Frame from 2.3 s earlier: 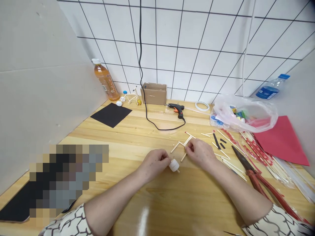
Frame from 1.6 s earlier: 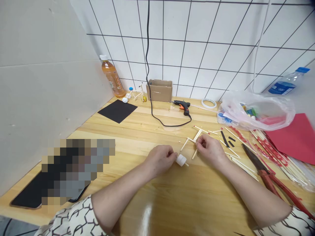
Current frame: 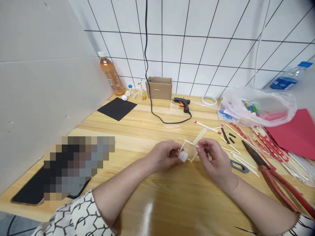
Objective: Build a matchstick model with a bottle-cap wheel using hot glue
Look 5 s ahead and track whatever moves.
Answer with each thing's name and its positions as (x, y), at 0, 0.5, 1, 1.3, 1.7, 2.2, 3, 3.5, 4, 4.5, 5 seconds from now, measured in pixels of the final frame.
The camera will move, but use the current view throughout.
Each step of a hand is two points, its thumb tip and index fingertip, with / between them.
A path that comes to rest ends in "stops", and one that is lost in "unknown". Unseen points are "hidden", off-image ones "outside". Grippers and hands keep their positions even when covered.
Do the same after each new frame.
matchstick fork frame with red-tipped handlebar: (193, 145) (191, 146) (191, 146) (191, 146) (190, 145) (189, 142) (188, 140) stops
right hand: (199, 148)/(199, 146) (198, 150)/(196, 148) (197, 151)/(195, 149) (197, 150)/(195, 149) (195, 151)/(196, 144) (189, 159)/(191, 164) (190, 155)/(192, 163) (189, 155)/(190, 162) (189, 155)/(188, 159) stops

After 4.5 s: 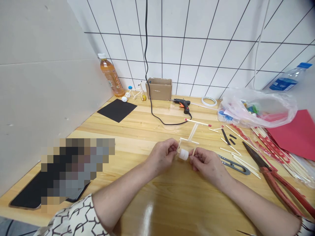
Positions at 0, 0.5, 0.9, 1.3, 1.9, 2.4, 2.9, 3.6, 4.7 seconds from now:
left hand: (175, 153)/(180, 152) (176, 153)/(181, 152) (180, 157)/(183, 152) (186, 161)/(184, 152) (186, 159)/(184, 153) (187, 160)/(185, 156) (188, 160)/(185, 156) stops

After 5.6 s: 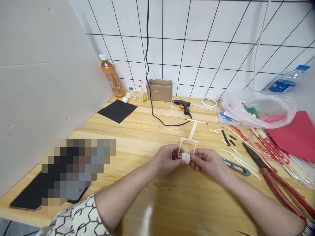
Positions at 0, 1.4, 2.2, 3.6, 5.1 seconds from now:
left hand: (188, 163)/(185, 158) (183, 157)/(183, 155) (182, 157)/(182, 156) (183, 156)/(180, 153) (185, 155)/(181, 152)

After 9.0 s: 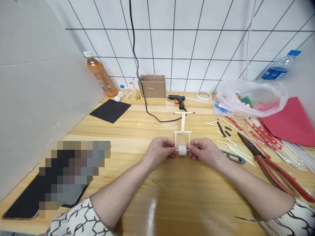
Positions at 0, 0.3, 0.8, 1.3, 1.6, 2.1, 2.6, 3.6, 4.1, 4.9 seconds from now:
matchstick fork frame with red-tipped handlebar: (183, 132) (183, 132) (182, 131) (183, 131) (182, 131) (182, 131) (182, 131) (183, 141) (179, 139) (178, 141)
white bottle-cap wheel on a stick axle: (182, 150) (182, 151) (182, 150) (182, 150) (182, 150) (182, 151) (186, 152) (196, 153) stops
left hand: (178, 150)/(175, 147) (178, 150)/(175, 147) (179, 150)/(175, 147) (180, 150)/(175, 147) (180, 150)/(175, 147) (180, 150)/(175, 147) (177, 148)/(175, 146) (178, 150)/(184, 142) (179, 142)/(174, 143) (175, 146)/(174, 149)
right hand: (187, 146)/(190, 156) (187, 147)/(190, 156) (186, 147)/(189, 156) (187, 147)/(190, 156) (186, 147)/(189, 156) (186, 146)/(190, 155) (189, 146)/(193, 153) (195, 146)/(194, 143) (200, 158)/(195, 150) (199, 159)/(191, 150)

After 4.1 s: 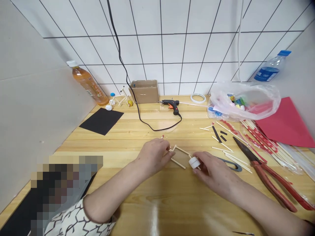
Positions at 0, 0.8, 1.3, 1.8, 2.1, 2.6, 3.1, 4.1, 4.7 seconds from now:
matchstick fork frame with red-tipped handlebar: (173, 150) (173, 152) (170, 150) (175, 146) (182, 145) (177, 143) (162, 138) (173, 143) (175, 145)
white bottle-cap wheel on a stick axle: (194, 162) (194, 163) (189, 165) (186, 167) (186, 167) (186, 167) (184, 168) (180, 160) (180, 161)
left hand: (173, 153)/(168, 154) (170, 157)/(169, 160) (166, 154)/(167, 155) (170, 152)/(171, 153) (182, 157)/(178, 150) (176, 157)/(175, 158) (164, 149)/(163, 153) (174, 157)/(173, 158) (176, 157)/(176, 160)
right hand: (196, 169)/(191, 160) (195, 170)/(187, 160) (188, 172)/(188, 165) (186, 157)/(185, 152) (186, 154)/(191, 162) (187, 161)/(182, 153) (190, 173)/(182, 169) (179, 167)/(183, 161) (179, 168)/(182, 162)

